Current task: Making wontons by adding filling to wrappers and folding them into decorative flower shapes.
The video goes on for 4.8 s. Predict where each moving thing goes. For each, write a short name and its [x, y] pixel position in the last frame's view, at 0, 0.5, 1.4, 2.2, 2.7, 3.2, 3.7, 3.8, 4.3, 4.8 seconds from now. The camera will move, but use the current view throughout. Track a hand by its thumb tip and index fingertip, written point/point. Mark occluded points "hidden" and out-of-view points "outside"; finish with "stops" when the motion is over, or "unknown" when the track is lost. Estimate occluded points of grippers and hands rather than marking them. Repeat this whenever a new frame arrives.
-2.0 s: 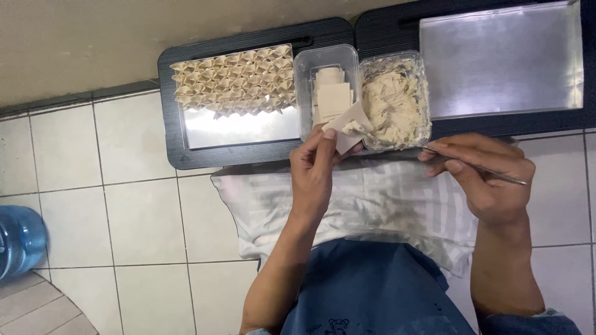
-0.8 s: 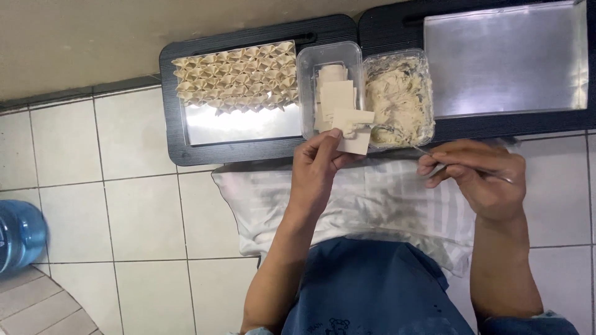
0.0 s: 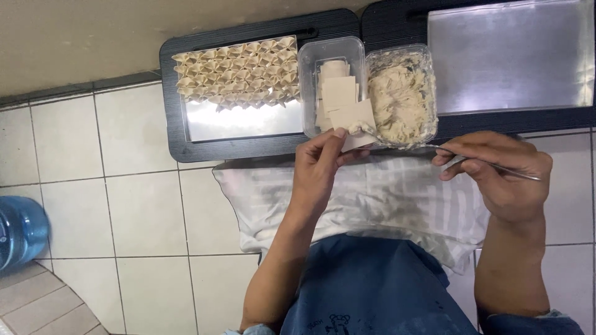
metal fork: [448, 153] [448, 156] [443, 156] [443, 161] [443, 156] [443, 159] [446, 159] [448, 160] [454, 163] [449, 131]
wonton wrapper: [354, 127] [356, 126] [351, 123] [354, 126] [356, 128] [352, 127] [351, 130] [352, 130] [343, 122] [340, 128]
left hand: [343, 131]/[359, 145] [345, 134]/[360, 132] [338, 131]/[358, 136] [341, 133]/[359, 137] [336, 129]/[358, 129] [330, 130]/[352, 141] [332, 131]/[352, 140] [331, 132]/[354, 139] [324, 124]/[343, 134] [323, 126]/[337, 141]
right hand: [462, 165]/[453, 142] [457, 168]/[446, 156] [452, 170]/[444, 165] [449, 170]/[443, 165] [453, 174]/[450, 155] [458, 177]/[450, 170] [463, 177]/[453, 161] [464, 179]/[455, 166] [471, 179]/[460, 167] [449, 139]/[446, 129]

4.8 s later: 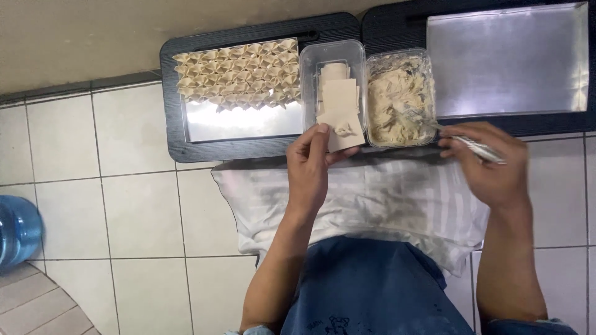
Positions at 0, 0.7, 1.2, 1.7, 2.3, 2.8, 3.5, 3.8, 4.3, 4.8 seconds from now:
metal fork: [449, 134] [429, 135] stops
wonton wrapper: [342, 129] [340, 134] [347, 138] [350, 141] [354, 144] [357, 143] [362, 144] [359, 149] stops
left hand: [325, 127]/[339, 142] [326, 131]/[335, 151] [329, 138]/[345, 142] [332, 140]/[345, 152] [361, 152]/[361, 137] [359, 148]/[360, 139] [350, 153]/[351, 140] [349, 154]/[336, 161] [354, 157]/[356, 149] [363, 161]/[357, 149]
right hand: [449, 141]/[445, 132] [449, 149]/[446, 119] [362, 161]/[364, 152] [352, 153]/[359, 153] [361, 142]/[369, 145] [363, 136]/[372, 123] [369, 133]/[375, 114] [366, 140]/[370, 127] [360, 144]/[365, 134] [360, 142]/[363, 136]

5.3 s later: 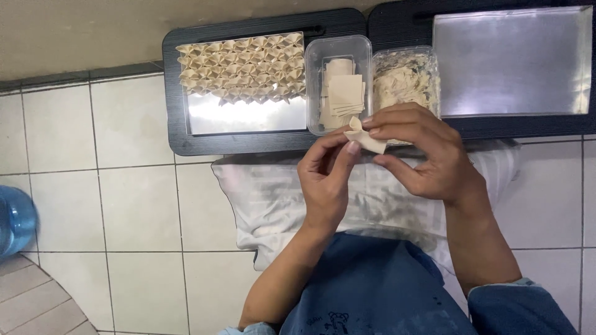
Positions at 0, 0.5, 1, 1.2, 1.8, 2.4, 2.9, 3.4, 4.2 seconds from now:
wonton wrapper: [364, 137] [360, 136] [363, 137] [364, 139] [368, 153] [364, 156] [363, 163] [367, 165] [374, 170]
left hand: [354, 145]/[352, 137] [348, 143]/[347, 138] [353, 144]/[353, 138] [355, 146]/[355, 140] [359, 155]/[360, 150] [354, 159]/[358, 152] [358, 167]/[356, 155] [365, 169]/[362, 159] [371, 172]/[365, 163]
right hand: [369, 154]/[370, 135] [366, 145]/[365, 136] [369, 140]/[368, 138] [371, 142]/[374, 129] [371, 155]/[376, 137] [364, 160]/[373, 152] [365, 161]/[367, 161] [367, 165]/[378, 156] [375, 166]/[389, 145]

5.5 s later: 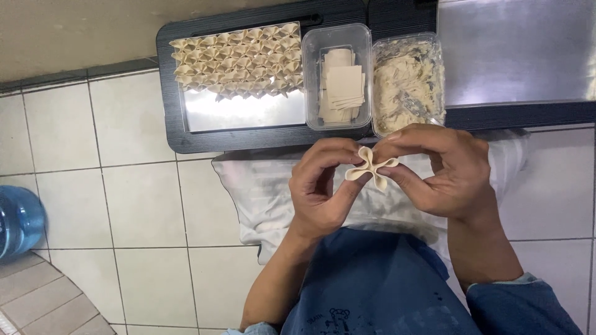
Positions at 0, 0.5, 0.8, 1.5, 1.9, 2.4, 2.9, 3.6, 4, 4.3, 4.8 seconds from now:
wonton wrapper: [372, 168] [373, 171] [373, 172] [374, 170] [375, 166] [376, 167] [377, 171] [371, 172] [366, 166] [352, 157] [350, 157]
left hand: [368, 170]/[360, 162] [370, 174]/[363, 168] [368, 174]/[365, 167] [369, 172]/[366, 165] [368, 168]/[363, 162] [372, 170]/[367, 162] [369, 173]/[368, 167] [368, 175]/[361, 169] [361, 167]/[356, 163] [346, 158]/[343, 155] [343, 159]/[339, 152]
right hand: [373, 168]/[393, 137] [372, 172]/[392, 141] [372, 173]/[393, 146] [376, 166]/[397, 147] [376, 164]/[397, 137] [378, 169]/[408, 133] [380, 170]/[407, 129] [374, 172]/[403, 131] [368, 168]/[393, 127] [364, 160]/[389, 110] [353, 154]/[353, 148]

